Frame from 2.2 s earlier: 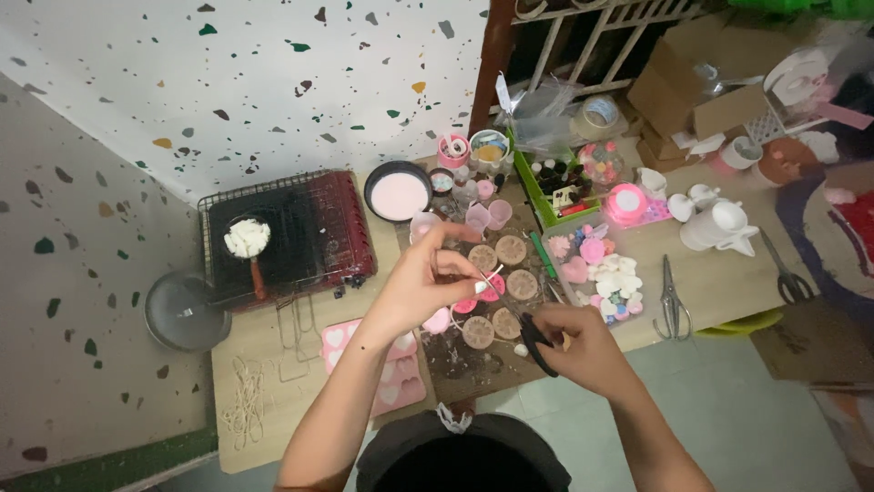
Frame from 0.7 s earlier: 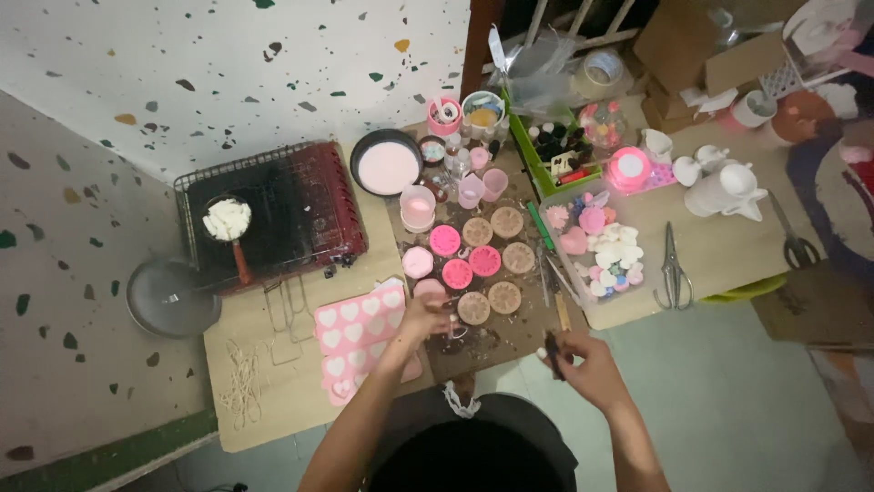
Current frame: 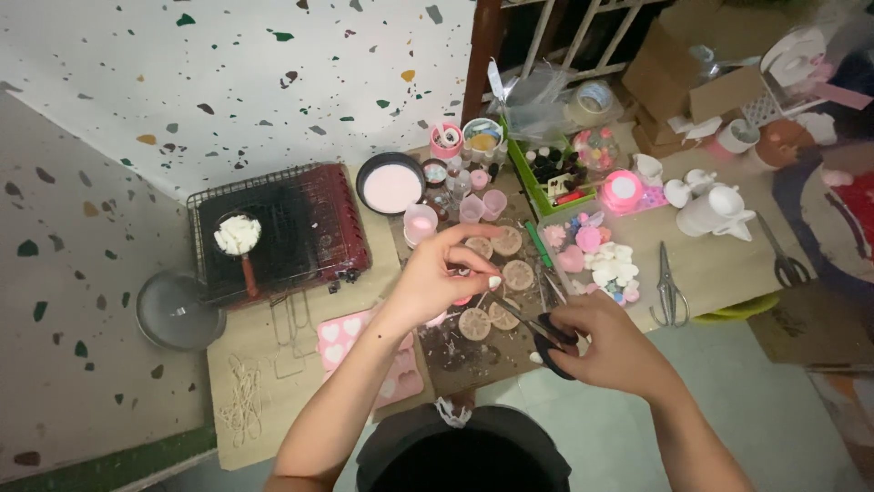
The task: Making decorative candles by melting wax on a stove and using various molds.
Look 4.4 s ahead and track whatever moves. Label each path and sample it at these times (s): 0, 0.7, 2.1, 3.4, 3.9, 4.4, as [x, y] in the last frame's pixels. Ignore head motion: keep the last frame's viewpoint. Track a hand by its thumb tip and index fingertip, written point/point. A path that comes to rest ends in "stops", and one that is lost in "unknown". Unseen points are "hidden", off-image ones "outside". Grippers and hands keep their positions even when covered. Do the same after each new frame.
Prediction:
small black-handled scissors: [541, 331] [540, 328] [545, 333] [630, 347] [511, 334] [448, 318]
short white wick string: [488, 292] [485, 288] [490, 292] [430, 340] [370, 320] [398, 319]
left hand: [490, 285]/[499, 236] [482, 265]/[490, 233] [479, 296]/[505, 273] [427, 342]/[425, 325] [369, 327]/[358, 300] [382, 306]/[370, 286]
right hand: [555, 353]/[573, 342] [554, 347]/[574, 337] [542, 343]/[562, 342] [626, 358]/[619, 366] [509, 347]/[504, 329] [422, 341]/[433, 329]

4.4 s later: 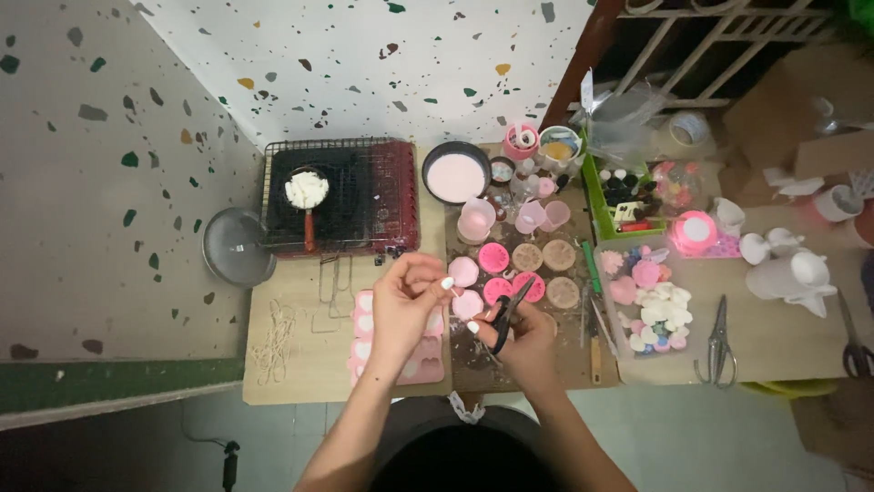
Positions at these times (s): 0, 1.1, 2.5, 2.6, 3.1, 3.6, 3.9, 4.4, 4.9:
small black-handled scissors: [507, 312] [565, 262] [461, 325] [450, 324] [522, 343] [693, 363] [722, 362] [735, 356] [727, 340]
short white wick string: [459, 301] [523, 271] [332, 345] [326, 348] hidden hidden hidden hidden hidden
left hand: [448, 284]/[440, 263] [510, 281]/[494, 230] [359, 357]/[355, 351] [331, 356]/[323, 355] [272, 339]/[268, 336] [246, 309]/[254, 311] [430, 303]/[430, 293] [478, 299]/[463, 286] [482, 300]/[466, 285]
right hand: [476, 327]/[489, 318] [531, 275]/[547, 264] [471, 342]/[477, 326] [460, 343]/[466, 327] [518, 349]/[523, 343] [678, 373]/[685, 375] [714, 361]/[721, 373] [738, 363]/[746, 359] [737, 339]/[750, 337]

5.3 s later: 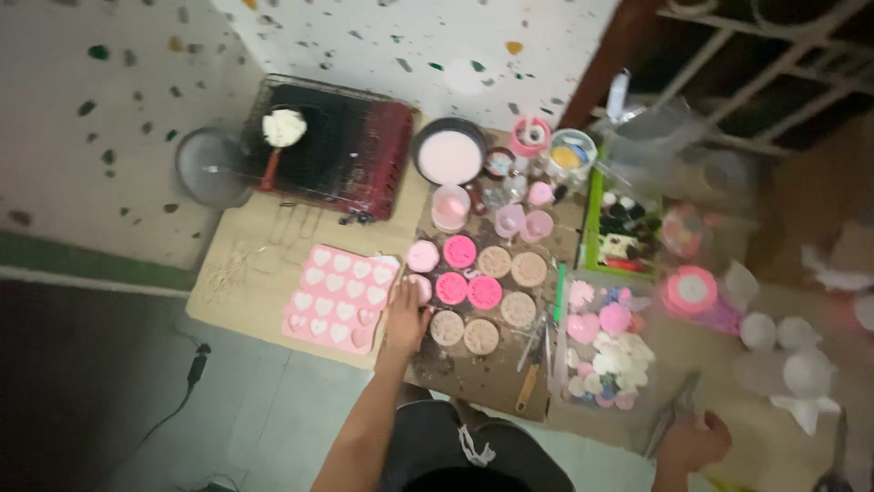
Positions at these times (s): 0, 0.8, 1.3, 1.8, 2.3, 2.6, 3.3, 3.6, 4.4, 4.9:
small wooden-handled pan of white wax: [283, 128] [283, 128] [283, 128] [283, 128] [283, 128] [283, 128] [297, 120] stops
black stove knob: [363, 219] [373, 216] [383, 215] [387, 213] [382, 214] [382, 216] [372, 208] stops
left hand: [429, 305]/[412, 278] [373, 219]/[371, 215] [378, 208]/[393, 214] [392, 207]/[395, 215] [395, 215]/[388, 214] [391, 218]/[383, 218] [286, 179]/[274, 170] [286, 169]/[281, 164] [286, 174]/[281, 167] [283, 174]/[273, 164]

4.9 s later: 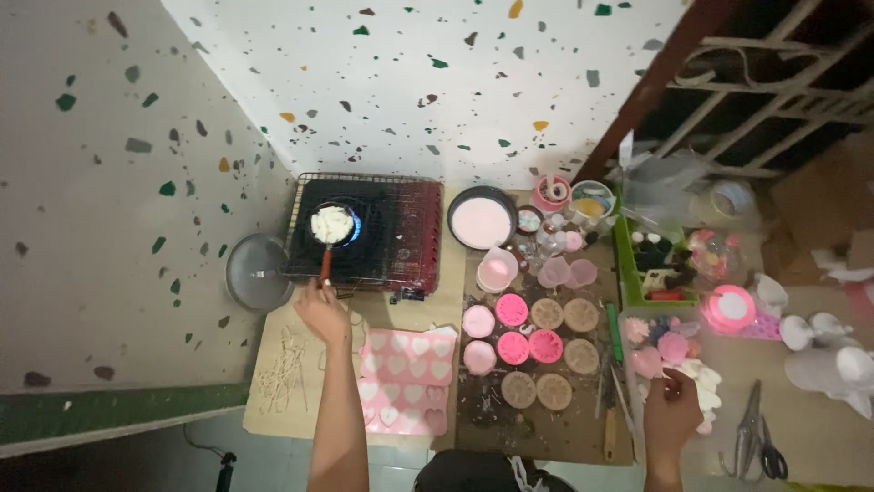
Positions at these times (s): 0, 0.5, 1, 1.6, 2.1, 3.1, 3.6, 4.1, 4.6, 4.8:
round beige silicone flower mold: [545, 313] [545, 313] [545, 313] [545, 313] [545, 313] [545, 313] [545, 313] [545, 313] [555, 309] [577, 294]
left hand: [326, 286]/[314, 278] [352, 326]/[353, 328] [588, 415]/[595, 382] [391, 410]/[389, 412] [434, 391]/[432, 389] [517, 319]/[522, 302] [514, 299]/[513, 279] [536, 311]/[531, 303] [554, 323]/[561, 310] [565, 302]/[563, 292]
right hand: [660, 379]/[666, 374] [667, 391]/[670, 384] [598, 366]/[581, 362] [513, 400]/[508, 395] [491, 391]/[492, 386] [611, 450]/[613, 440] [610, 394]/[607, 384] [626, 431]/[626, 423] [626, 431]/[623, 425] [638, 400]/[641, 388]

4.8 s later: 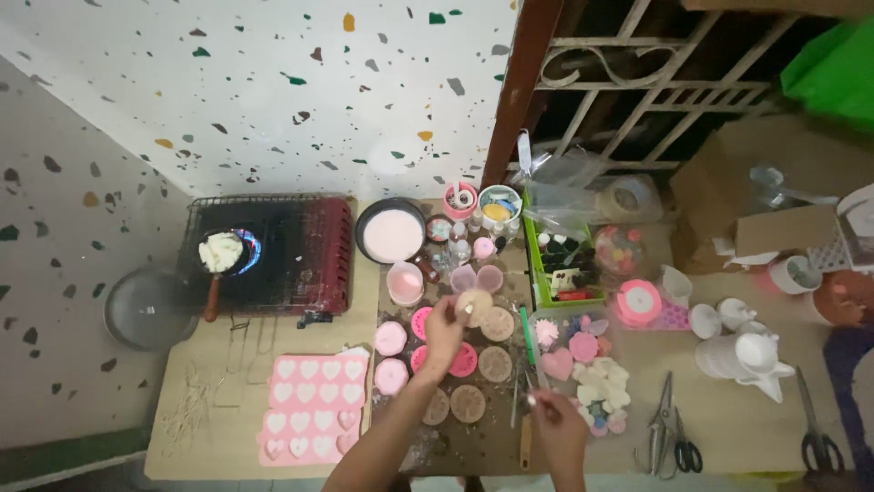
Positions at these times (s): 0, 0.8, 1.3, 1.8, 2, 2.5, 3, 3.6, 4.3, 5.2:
round beige silicone flower mold: [474, 305] [515, 343] [522, 358] [527, 357] [525, 356] [525, 372] [530, 379] [641, 421] [663, 424] [597, 389]
left hand: [463, 314]/[461, 303] [495, 362]/[498, 342] [508, 383]/[502, 360] [513, 380]/[508, 358] [502, 373]/[502, 353] [490, 367]/[498, 351] [503, 361]/[512, 346] [627, 403]/[640, 383] [648, 415]/[666, 395] [586, 329]/[634, 343]
right hand: [536, 408]/[540, 395] [530, 370]/[568, 359] [526, 376]/[571, 370] [528, 376]/[568, 364] [532, 387]/[575, 371] [555, 381]/[563, 352] [550, 394]/[569, 384] [650, 442]/[658, 431] [654, 434]/[668, 436] [612, 434]/[628, 427]

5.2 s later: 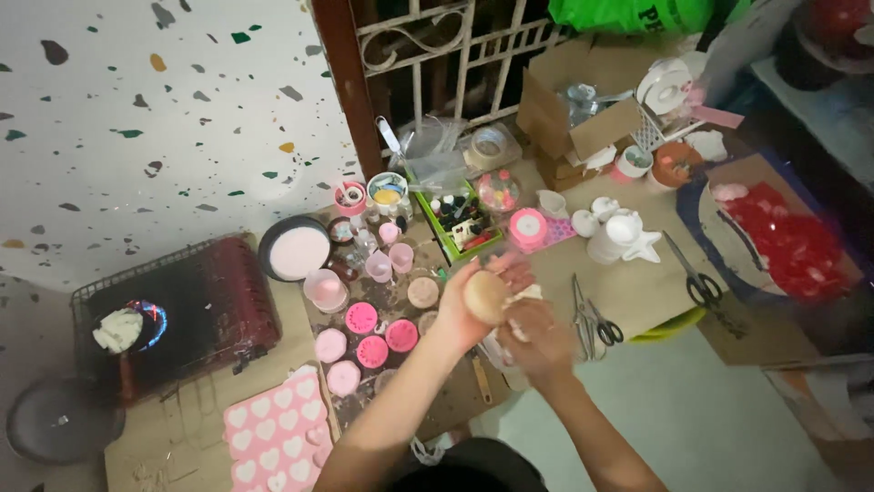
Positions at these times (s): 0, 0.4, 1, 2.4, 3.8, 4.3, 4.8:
round beige silicone flower mold: [486, 297] [494, 295] [462, 294] [384, 304] stops
left hand: [467, 256]/[505, 252] [448, 275]/[472, 274] [441, 295]/[450, 279] [346, 377]/[348, 364] [325, 389]/[317, 383] [414, 294]/[406, 287] [433, 297]/[423, 281]
right hand: [513, 328]/[520, 316] [523, 311]/[516, 293] [473, 313]/[475, 297] [379, 319]/[386, 280] [369, 387]/[373, 384] [442, 413]/[443, 405] [511, 396]/[505, 388]

